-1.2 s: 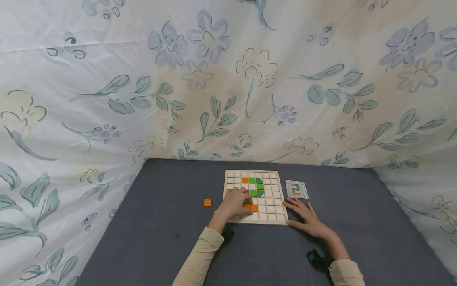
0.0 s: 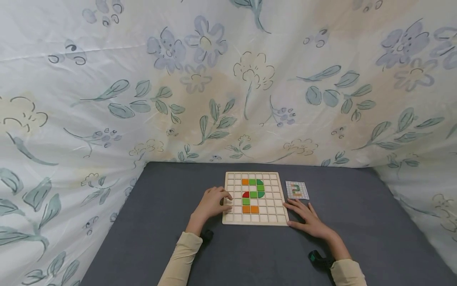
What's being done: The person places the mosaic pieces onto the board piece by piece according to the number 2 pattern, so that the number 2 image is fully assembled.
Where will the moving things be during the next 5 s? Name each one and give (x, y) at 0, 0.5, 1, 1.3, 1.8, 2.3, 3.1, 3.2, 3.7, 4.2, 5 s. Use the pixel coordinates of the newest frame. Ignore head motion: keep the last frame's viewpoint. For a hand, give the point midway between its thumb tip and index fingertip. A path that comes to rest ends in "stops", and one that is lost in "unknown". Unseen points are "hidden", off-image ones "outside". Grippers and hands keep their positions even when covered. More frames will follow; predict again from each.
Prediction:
orange square mosaic tile: hidden hidden (208, 205) (208, 205) (209, 205) (216, 201) (228, 203) (230, 203) (239, 204) (248, 205) (259, 208)
left hand: (234, 205) (222, 205) (211, 207) (209, 207) (209, 207) (216, 205) (229, 205) (231, 205) (240, 206) (249, 207) (261, 210)

